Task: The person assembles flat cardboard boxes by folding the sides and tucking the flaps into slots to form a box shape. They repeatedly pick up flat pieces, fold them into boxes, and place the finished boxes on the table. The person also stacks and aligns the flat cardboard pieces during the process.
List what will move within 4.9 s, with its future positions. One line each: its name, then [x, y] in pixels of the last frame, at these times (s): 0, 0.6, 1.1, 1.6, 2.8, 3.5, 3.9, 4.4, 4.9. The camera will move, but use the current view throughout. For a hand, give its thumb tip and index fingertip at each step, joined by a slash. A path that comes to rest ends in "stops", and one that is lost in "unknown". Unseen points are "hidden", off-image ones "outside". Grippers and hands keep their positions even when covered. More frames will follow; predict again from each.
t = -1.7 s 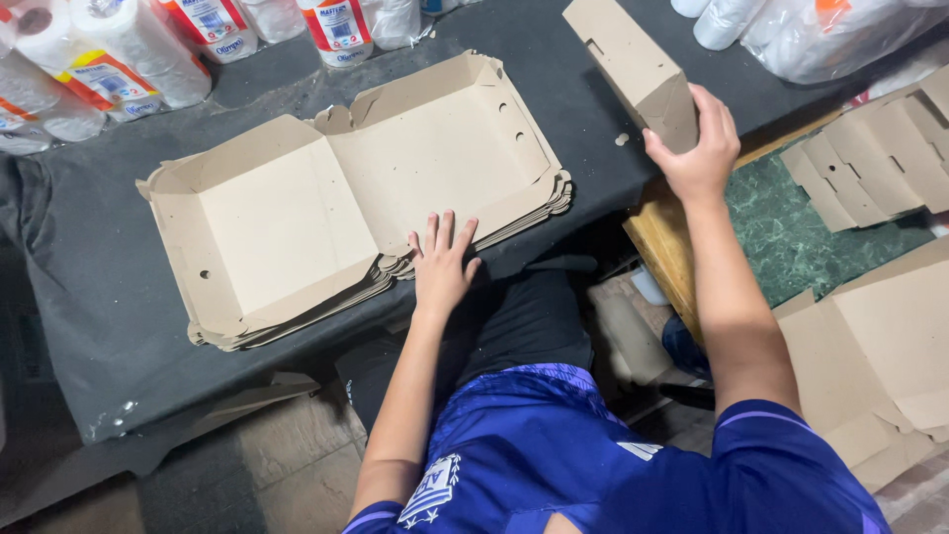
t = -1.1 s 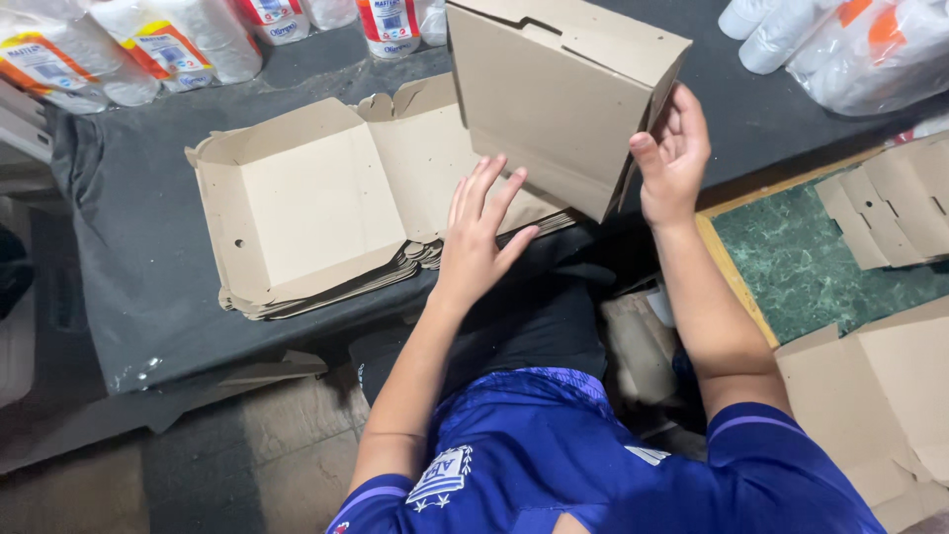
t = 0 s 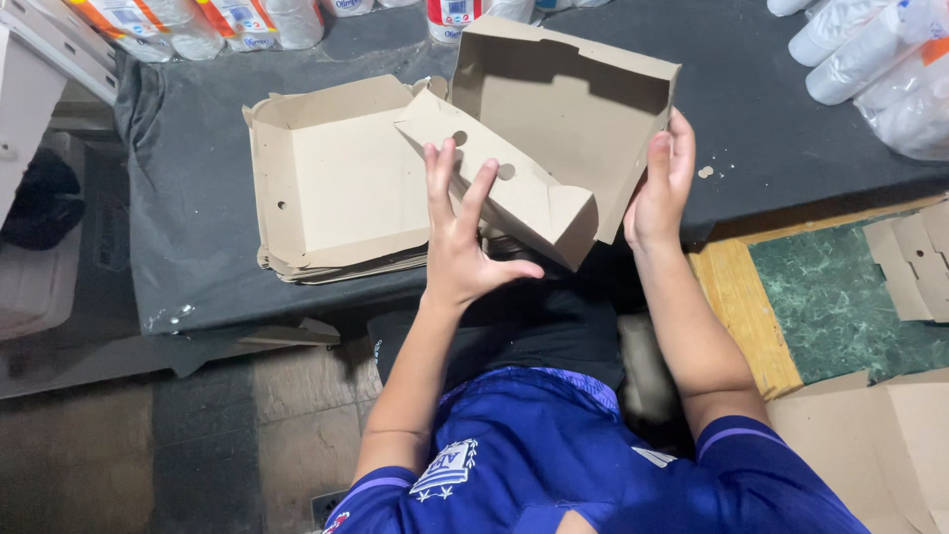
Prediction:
brown cardboard clamshell box: [537, 148] [449, 138] [437, 137] [434, 138] [506, 131] [503, 126] [486, 125] [484, 128] [475, 133]
left hand: [551, 286]/[494, 164] [386, 227]/[314, 181] [331, 204]/[288, 172] [297, 210]/[263, 185] [563, 204]/[568, 195] [546, 169]/[547, 149] [535, 82]/[535, 41] [527, 53]/[531, 49] [518, 63]/[534, 52]
right hand: [667, 137]/[665, 107] [628, 114]/[640, 90] [590, 113]/[634, 91] [615, 142]/[610, 145] [589, 182]/[602, 156] [599, 181]/[605, 150] [602, 196]/[604, 152] [606, 201]/[606, 159] [608, 203]/[607, 161]

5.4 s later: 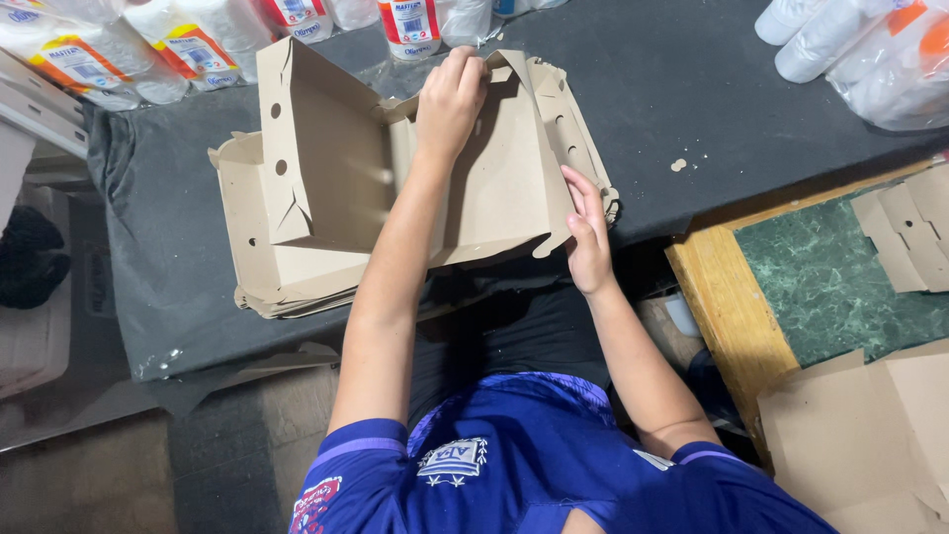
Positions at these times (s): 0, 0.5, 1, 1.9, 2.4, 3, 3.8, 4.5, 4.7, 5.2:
brown cardboard clamshell box: [415, 160] [401, 175] [403, 161] [409, 159] [400, 163] [390, 176] [394, 176] [400, 169] stops
left hand: [468, 77]/[477, 76] [475, 66]/[479, 69] [454, 58]/[470, 31] [441, 196]/[432, 189] [411, 225]/[409, 233] [399, 222]/[393, 225] [398, 224]/[391, 224] [410, 233]/[397, 225] [415, 235]/[401, 222] [416, 234]/[401, 233]
right hand: [570, 214]/[564, 171] [577, 206]/[561, 170] [579, 197]/[560, 178] [541, 191]/[541, 169] [429, 257]/[420, 239] [420, 264]/[422, 253] [390, 129]/[383, 112] [371, 120]/[366, 106] [373, 121]/[365, 103] [365, 120]/[369, 106]

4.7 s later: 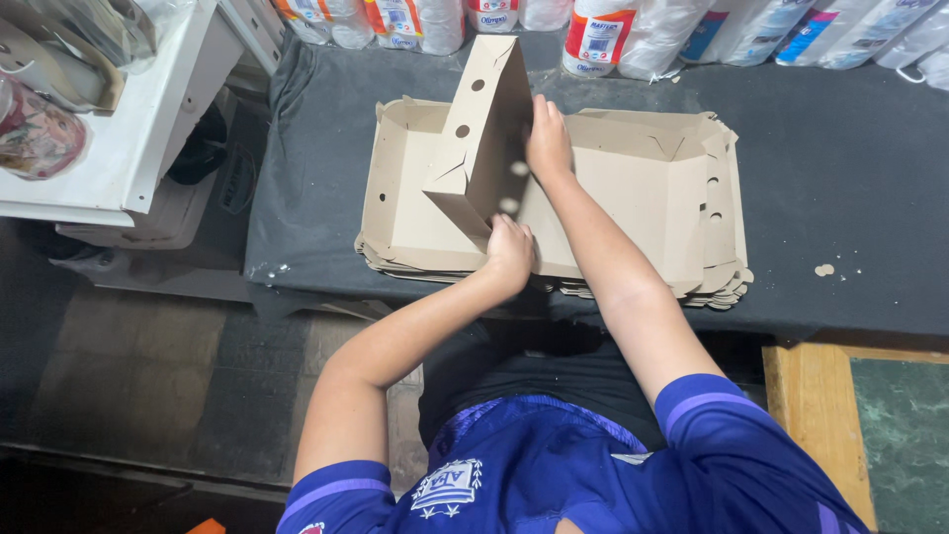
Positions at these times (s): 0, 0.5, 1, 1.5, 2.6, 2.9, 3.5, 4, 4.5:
brown cardboard clamshell box: [540, 178] [537, 177] [524, 178] [532, 185] [550, 193] stops
left hand: [527, 244]/[517, 228] [529, 244]/[514, 238] [517, 225]/[508, 226] [493, 220]/[490, 218] [378, 208]/[382, 206] [389, 208]/[391, 210] [402, 206]/[397, 202] [413, 208]/[401, 198] [413, 211]/[402, 201]
right hand: [532, 127]/[532, 109] [524, 124]/[534, 113] [522, 144]/[551, 100] [520, 174]/[530, 135] [448, 244]/[440, 231] [450, 251]/[447, 237] stops

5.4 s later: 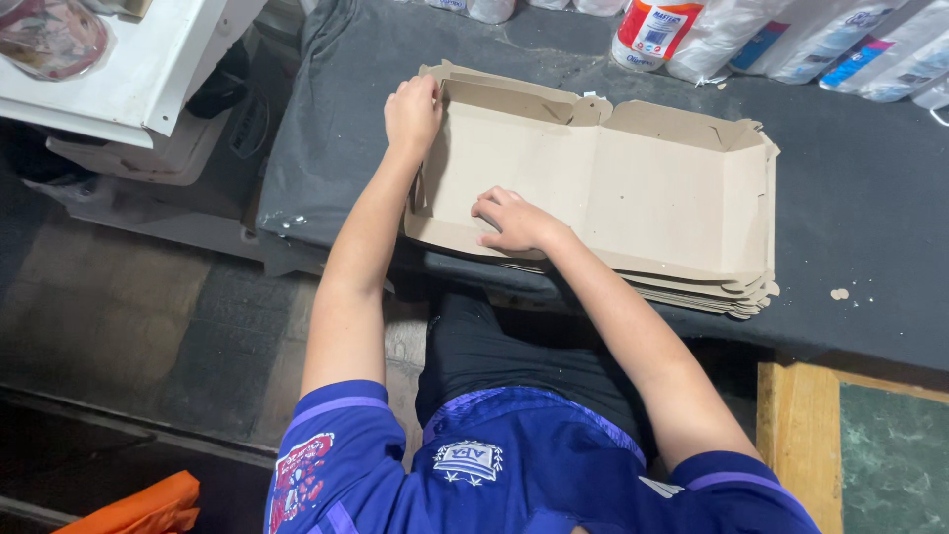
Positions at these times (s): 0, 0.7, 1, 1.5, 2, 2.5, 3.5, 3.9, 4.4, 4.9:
brown cardboard clamshell box: [589, 181] [590, 179] [592, 178] [593, 180] [587, 182] [608, 180] [623, 160] [611, 192] stops
left hand: [432, 100]/[431, 100] [439, 99]/[443, 102] [432, 96]/[437, 89] [474, 118]/[450, 96] [494, 144]/[483, 125] [581, 239]/[561, 184] [586, 232]/[568, 177] [574, 218]/[568, 192] [515, 185]/[556, 164] [582, 215]/[667, 175]
right hand: [479, 243]/[473, 218] [479, 241]/[473, 216] [479, 241]/[473, 215] [478, 240]/[475, 217] [543, 238]/[533, 215] [607, 260]/[626, 209] [612, 246]/[633, 202] [624, 249]/[630, 219] [739, 221]/[693, 204] [808, 228]/[733, 174]

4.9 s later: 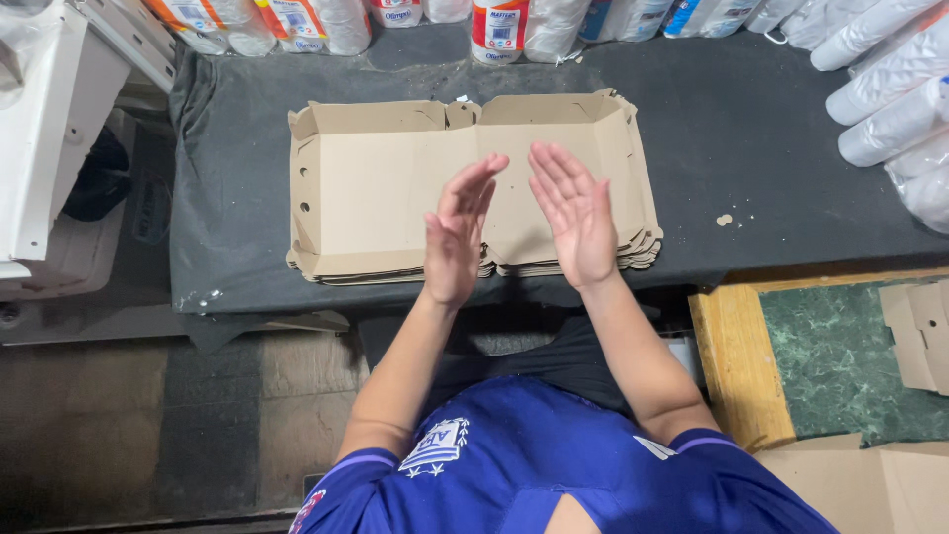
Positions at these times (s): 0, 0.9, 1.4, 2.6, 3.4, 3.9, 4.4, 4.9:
left hand: [415, 218]/[486, 161] [516, 241]/[508, 211] [515, 277]/[511, 269] [545, 230]/[550, 232] [545, 225]/[548, 231] [546, 226]/[551, 229] [545, 229]/[550, 233] [545, 242]/[546, 242]
right hand: [614, 176]/[552, 142] [542, 206]/[532, 178] [592, 236]/[579, 226] [642, 231]/[642, 227] [629, 229]/[632, 226] [610, 225]/[622, 213] [615, 221]/[629, 202] [627, 114]/[622, 101]

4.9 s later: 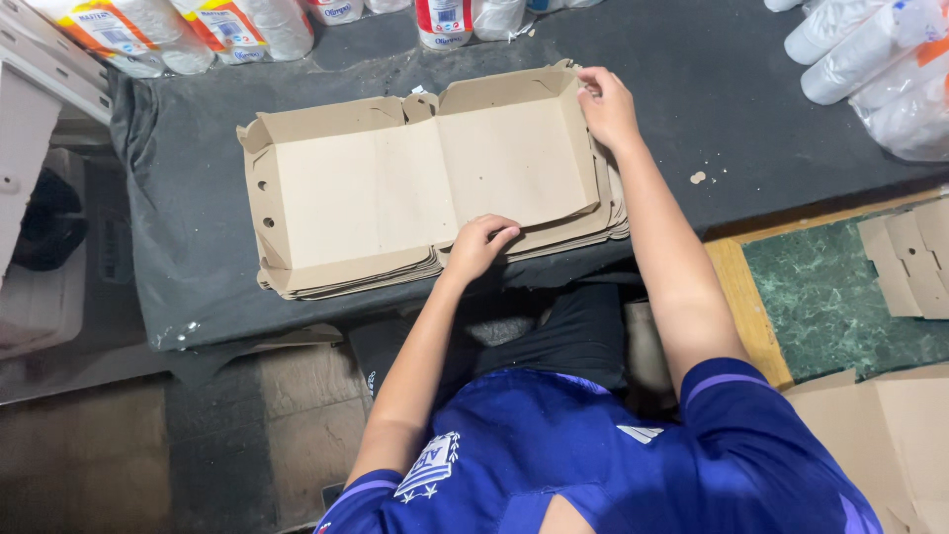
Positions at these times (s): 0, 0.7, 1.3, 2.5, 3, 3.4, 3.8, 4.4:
left hand: [517, 231]/[519, 230] [515, 233]/[517, 231] [518, 237]/[520, 233] [507, 227]/[502, 227] [464, 208]/[463, 205] [419, 247]/[417, 229] [389, 259]/[391, 256] [378, 227]/[380, 232]
right hand: [582, 88]/[576, 75] [557, 59]/[548, 74] [555, 70]/[553, 75] [583, 60]/[566, 68] [537, 187]/[528, 185] [432, 222]/[456, 230] [424, 236]/[443, 213] [450, 210]/[452, 204]

